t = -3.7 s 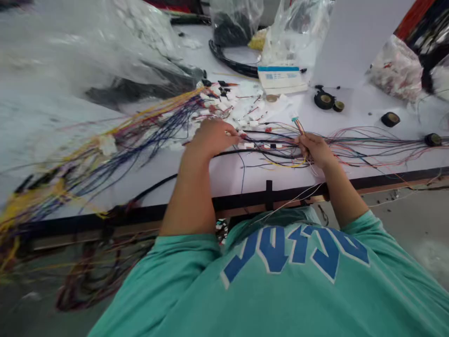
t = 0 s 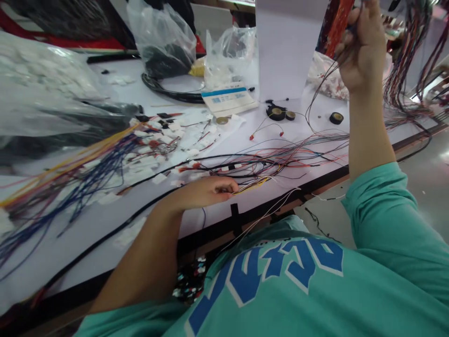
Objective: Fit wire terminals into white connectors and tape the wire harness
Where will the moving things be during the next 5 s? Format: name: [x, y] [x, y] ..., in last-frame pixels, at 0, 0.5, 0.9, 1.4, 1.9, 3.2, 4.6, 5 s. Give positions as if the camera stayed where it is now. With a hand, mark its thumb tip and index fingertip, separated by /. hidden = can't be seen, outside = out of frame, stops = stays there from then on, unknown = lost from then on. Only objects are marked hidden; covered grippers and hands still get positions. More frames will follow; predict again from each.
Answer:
multicolored wire bundle with teal and white connectors: [254, 180] [267, 181] stops
dark wires with white connector: [340, 54] [342, 43] [355, 60] [266, 98] [241, 141] stops
thin yellow and white wire with red ends: [267, 127] [267, 127] [268, 125] [291, 129] [284, 132] [351, 83] [313, 117] [307, 128]
left hand: [234, 195]/[235, 196] [252, 143]/[249, 122] [256, 135]/[260, 126] [289, 125]/[289, 129] [281, 140]/[280, 143] [259, 136]/[264, 138] [307, 142]/[307, 144] [299, 143]/[301, 135]
right hand: [355, 13]/outside [339, 23]/outside [348, 47]/[363, 32] [275, 101]/[277, 94] [287, 128]/[284, 129] [368, 62]/[361, 68] unknown

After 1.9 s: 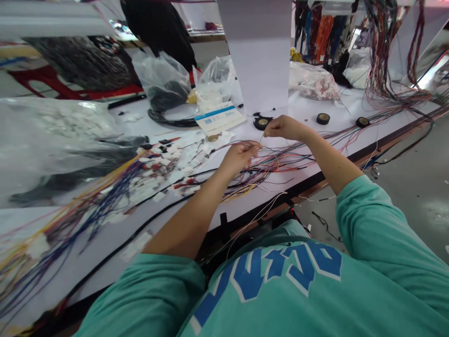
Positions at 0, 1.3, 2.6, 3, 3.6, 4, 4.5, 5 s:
thin yellow and white wire with red ends: [262, 139] [318, 83] [296, 120] [293, 132] [289, 138] [302, 139] [312, 100] [303, 113]
left hand: [259, 147]/[260, 151] [243, 147]/[247, 148] [294, 145]/[296, 148] [286, 148]/[288, 139] [295, 142]/[292, 144] [290, 143]/[288, 143] [286, 148]/[290, 148] [300, 155]/[299, 151]
right hand: [265, 136]/[263, 137] [326, 61]/[323, 68] unknown

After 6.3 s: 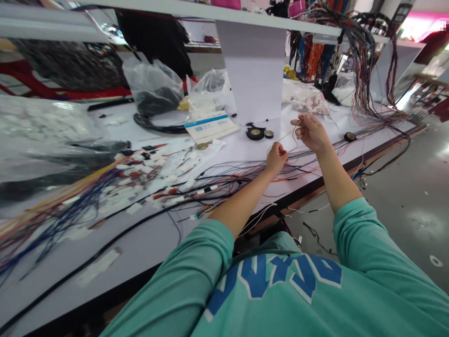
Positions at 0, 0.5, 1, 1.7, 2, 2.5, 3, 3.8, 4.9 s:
thin yellow and white wire with red ends: [292, 133] [300, 61] [203, 125] [201, 146] [220, 148] stops
left hand: [288, 154]/[283, 151] [261, 168]/[260, 159] [171, 191]/[173, 182] [153, 195]/[160, 188] [153, 193]/[163, 185] [159, 190]/[162, 181] [153, 206]/[169, 198] [158, 217]/[167, 217] [183, 191]/[190, 191]
right hand: [300, 109]/[298, 118] [330, 33]/[327, 39] [191, 102]/[188, 107] [204, 155]/[197, 147] [202, 171]/[204, 175] [206, 196]/[210, 198] [219, 186]/[218, 192] [224, 190]/[220, 191] [227, 181]/[231, 180]

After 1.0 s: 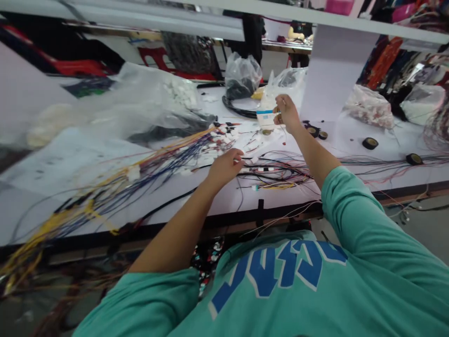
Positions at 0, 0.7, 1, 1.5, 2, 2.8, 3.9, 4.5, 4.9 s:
thin yellow and white wire with red ends: [275, 116] [264, 133] [277, 138] stops
left hand: [243, 162]/[244, 156] [229, 162]/[232, 157] [230, 160]/[235, 156] [233, 159]/[234, 153] [228, 169]/[237, 167] [231, 179]/[235, 181] [249, 165]/[252, 167] [265, 178]/[271, 169] [269, 185]/[268, 186]
right hand: [278, 96]/[273, 100] [268, 141]/[263, 133] [266, 154]/[265, 158] [263, 175]/[263, 177] [274, 170]/[270, 175] [278, 174]/[274, 174] [287, 167]/[288, 168] [277, 164]/[277, 165] [295, 183]/[292, 180]

